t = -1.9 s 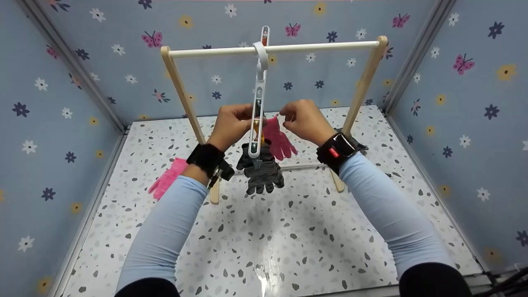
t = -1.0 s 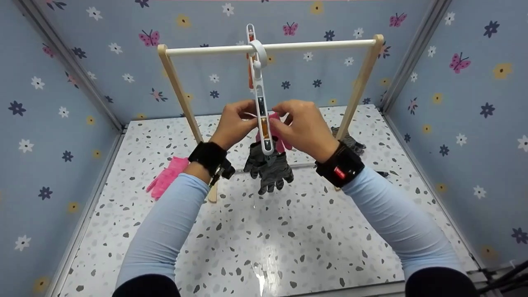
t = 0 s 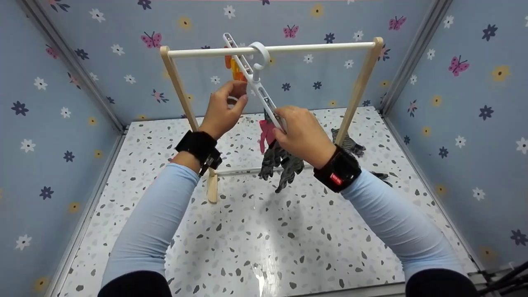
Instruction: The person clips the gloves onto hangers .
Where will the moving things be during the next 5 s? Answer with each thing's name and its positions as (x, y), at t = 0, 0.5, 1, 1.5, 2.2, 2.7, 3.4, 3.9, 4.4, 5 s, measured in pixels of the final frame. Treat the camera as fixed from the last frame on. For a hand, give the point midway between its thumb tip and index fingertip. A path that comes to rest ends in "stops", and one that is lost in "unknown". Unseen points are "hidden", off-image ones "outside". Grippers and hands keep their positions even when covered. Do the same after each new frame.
white clip hanger with pegs and clipped gloves: (256, 83) (258, 84) (263, 85) (270, 88) (274, 88) (276, 89) (278, 90) (280, 90) (282, 87) (285, 88)
left hand: (242, 88) (235, 69) (238, 65) (237, 68) (234, 78) (232, 83) (232, 96) (233, 105) (239, 108) (249, 113)
right hand: (268, 119) (278, 121) (290, 118) (302, 109) (316, 98) (318, 91) (317, 80) (315, 79) (301, 90) (286, 105)

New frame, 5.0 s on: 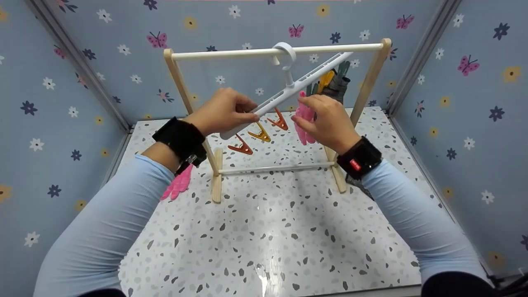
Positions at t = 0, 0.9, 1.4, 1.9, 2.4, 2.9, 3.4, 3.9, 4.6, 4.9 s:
left hand: (253, 114) (260, 116) (256, 108) (233, 102) (218, 123) (202, 135) (189, 144) (177, 143) (172, 147) (171, 154)
right hand: (290, 106) (268, 117) (267, 118) (269, 117) (269, 114) (270, 113) (273, 112) stops

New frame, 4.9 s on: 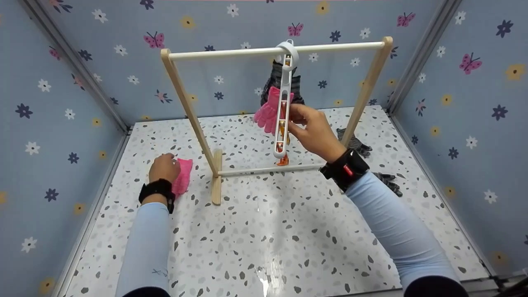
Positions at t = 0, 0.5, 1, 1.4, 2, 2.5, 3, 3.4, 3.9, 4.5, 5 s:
pink glove: (181, 177) (183, 176) (183, 175) (186, 180) (186, 186) (186, 189) (184, 191) (182, 189) (174, 180) (168, 171) (166, 167)
left hand: (170, 155) (173, 174) (179, 178) (179, 178) (178, 178) (178, 178) (179, 178) (180, 171) (174, 161) (170, 148) (169, 138)

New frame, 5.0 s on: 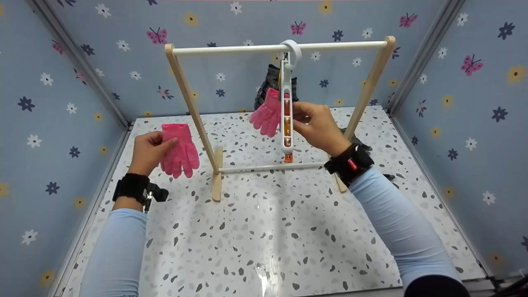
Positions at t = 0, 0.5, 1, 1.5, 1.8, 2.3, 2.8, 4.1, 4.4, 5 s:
pink glove: (179, 150) (185, 147) (198, 147) (208, 147) (216, 148) (232, 150) (246, 150) (269, 152) (274, 152) (279, 149)
left hand: (170, 134) (176, 131) (188, 131) (199, 133) (208, 134) (225, 136) (239, 137) (263, 141) (268, 141) (273, 138)
right hand: (280, 113) (278, 113) (281, 109) (283, 106) stops

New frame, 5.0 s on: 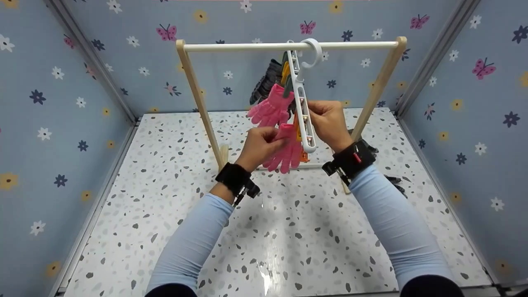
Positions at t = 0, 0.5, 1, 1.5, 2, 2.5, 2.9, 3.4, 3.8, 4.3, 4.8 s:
pink glove: (285, 148) (287, 147) (284, 147) (286, 145) (295, 141) (297, 139) (296, 138) (296, 139) (294, 140) (292, 138) (290, 137)
left hand: (280, 137) (281, 135) (282, 135) (277, 132) (273, 129) (278, 130) (280, 126) (283, 126) (281, 127) (276, 127) (273, 128)
right hand: (293, 103) (293, 103) (293, 106) (292, 108) (290, 109) (290, 110) (288, 110) (289, 111) (294, 110) (313, 108) (334, 109)

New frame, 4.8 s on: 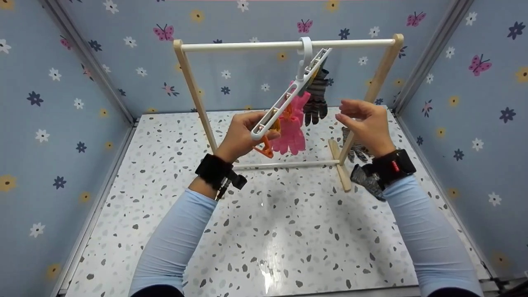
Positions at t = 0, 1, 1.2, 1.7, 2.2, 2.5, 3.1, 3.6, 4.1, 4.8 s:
right hand: (332, 107) (356, 124) (358, 129) (360, 141) (361, 153) (362, 158) (360, 168) (359, 174) (360, 177) (367, 175)

